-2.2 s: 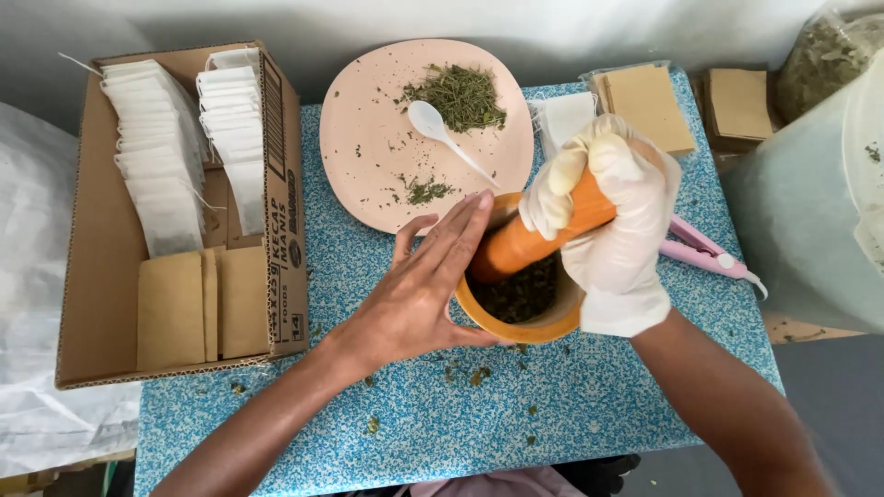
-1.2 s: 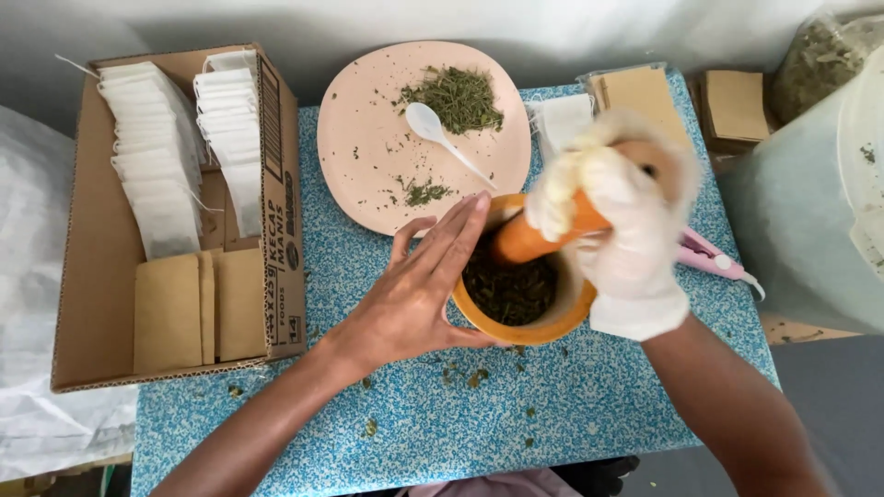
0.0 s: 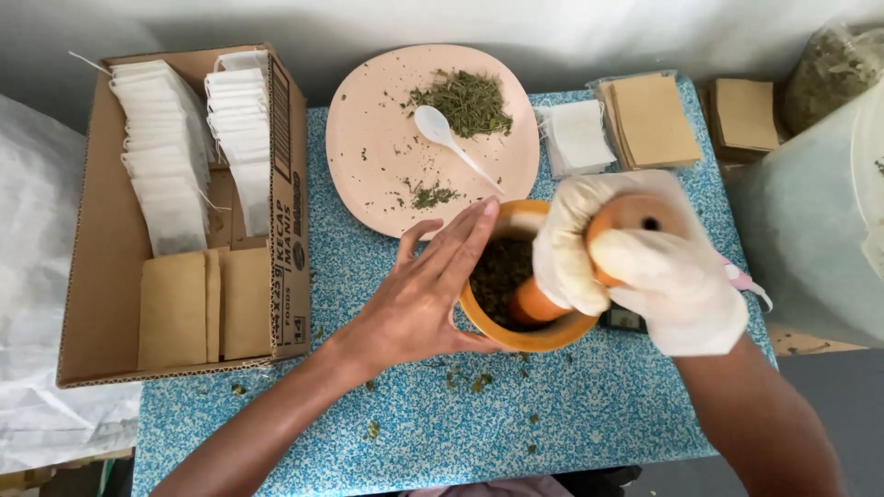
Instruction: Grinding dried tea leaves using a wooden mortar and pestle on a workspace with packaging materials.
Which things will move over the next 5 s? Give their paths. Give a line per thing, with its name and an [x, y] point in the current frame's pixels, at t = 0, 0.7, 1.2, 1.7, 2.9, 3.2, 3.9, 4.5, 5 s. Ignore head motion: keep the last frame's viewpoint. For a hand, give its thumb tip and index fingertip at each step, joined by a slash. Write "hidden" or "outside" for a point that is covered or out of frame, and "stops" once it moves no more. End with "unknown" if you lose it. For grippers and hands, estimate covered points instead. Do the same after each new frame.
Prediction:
wooden pestle: [587, 265] [605, 232] [598, 259] [594, 244] [572, 239] [604, 239] [587, 235] [550, 231] [559, 244]
right hand: [567, 248]/[577, 288] [618, 200]/[586, 212] [580, 255]/[592, 287] [650, 210]/[603, 191] [591, 217]/[555, 197] [679, 171]/[633, 215] [544, 203]/[567, 247] [547, 173]/[535, 185] [508, 255]/[524, 283]

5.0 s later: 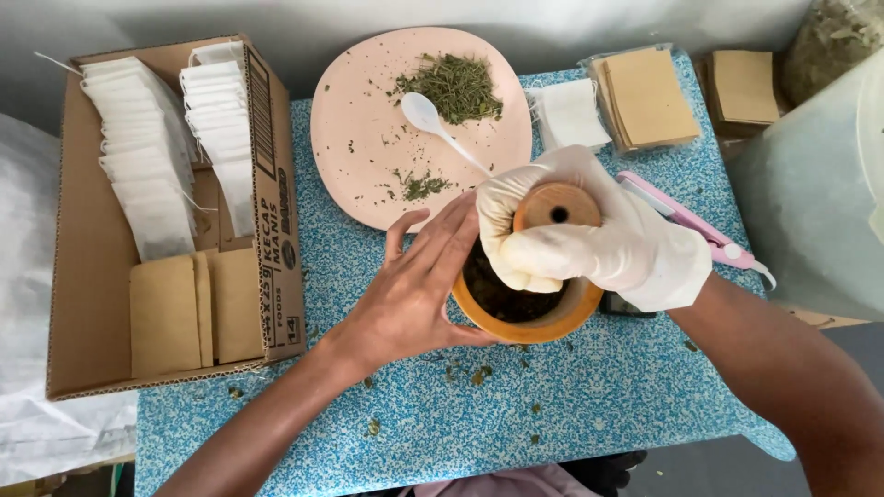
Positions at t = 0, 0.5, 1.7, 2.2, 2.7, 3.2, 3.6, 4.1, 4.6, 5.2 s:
wooden pestle: [550, 231] [587, 232] [579, 205] [547, 231] [575, 194] [568, 232] [554, 230] [609, 245] [568, 234] [558, 236]
right hand: [495, 244]/[515, 273] [535, 223]/[570, 243] [629, 137]/[577, 180] [545, 202]/[538, 258] [607, 141]/[573, 163] [562, 228]/[548, 255] [510, 220]/[518, 254] [577, 235]/[567, 242] [601, 212]/[566, 205] [548, 197]/[534, 219]

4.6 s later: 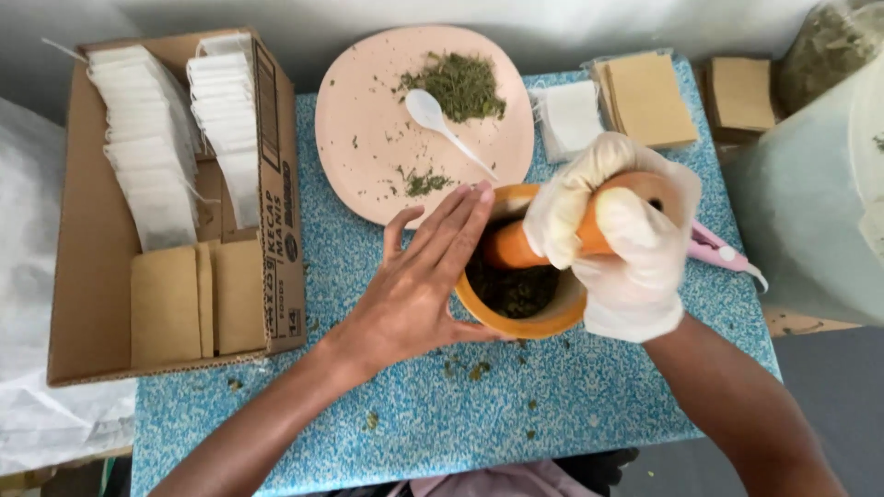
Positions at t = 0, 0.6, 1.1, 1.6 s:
wooden pestle: [573, 229] [561, 232] [588, 242] [569, 227]
left hand: [511, 349]/[484, 200] [508, 338]/[487, 205] [503, 338]/[485, 206] [525, 337]/[478, 217]
right hand: [606, 207]/[570, 202] [553, 193]/[538, 215] [550, 221]/[553, 262] [599, 170]/[561, 214]

